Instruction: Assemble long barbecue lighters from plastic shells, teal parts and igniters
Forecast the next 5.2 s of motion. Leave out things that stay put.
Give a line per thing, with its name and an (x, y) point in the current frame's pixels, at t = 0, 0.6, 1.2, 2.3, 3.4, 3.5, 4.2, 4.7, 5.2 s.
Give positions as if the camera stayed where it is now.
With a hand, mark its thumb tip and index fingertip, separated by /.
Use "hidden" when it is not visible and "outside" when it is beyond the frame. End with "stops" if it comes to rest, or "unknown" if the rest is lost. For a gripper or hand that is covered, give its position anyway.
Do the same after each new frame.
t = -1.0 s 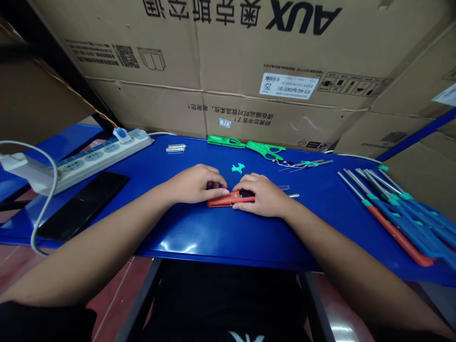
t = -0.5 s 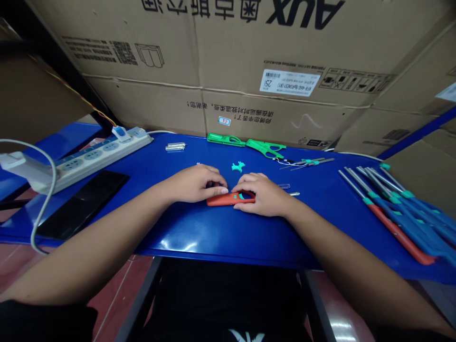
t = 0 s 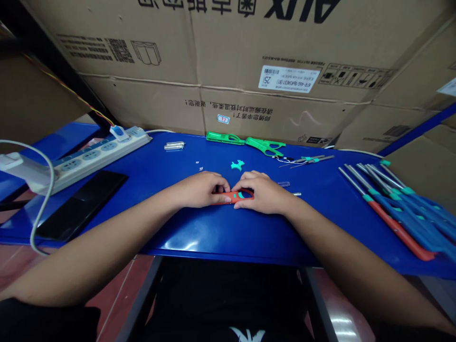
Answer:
left hand: (232, 201)/(230, 196) (227, 207)/(228, 202) (240, 195)/(233, 195) (242, 202)/(243, 194) (240, 199)/(242, 190) (240, 200)/(241, 191) (240, 194)/(243, 189) (227, 199)/(236, 186) (227, 200)/(236, 186)
right hand: (235, 208)/(233, 194) (269, 205)/(270, 200) (255, 198)/(249, 194) (252, 200)/(248, 201) (249, 200)/(250, 198) (248, 200)/(249, 198) (247, 197)/(243, 198) (247, 197)/(239, 191) (241, 195)/(240, 193)

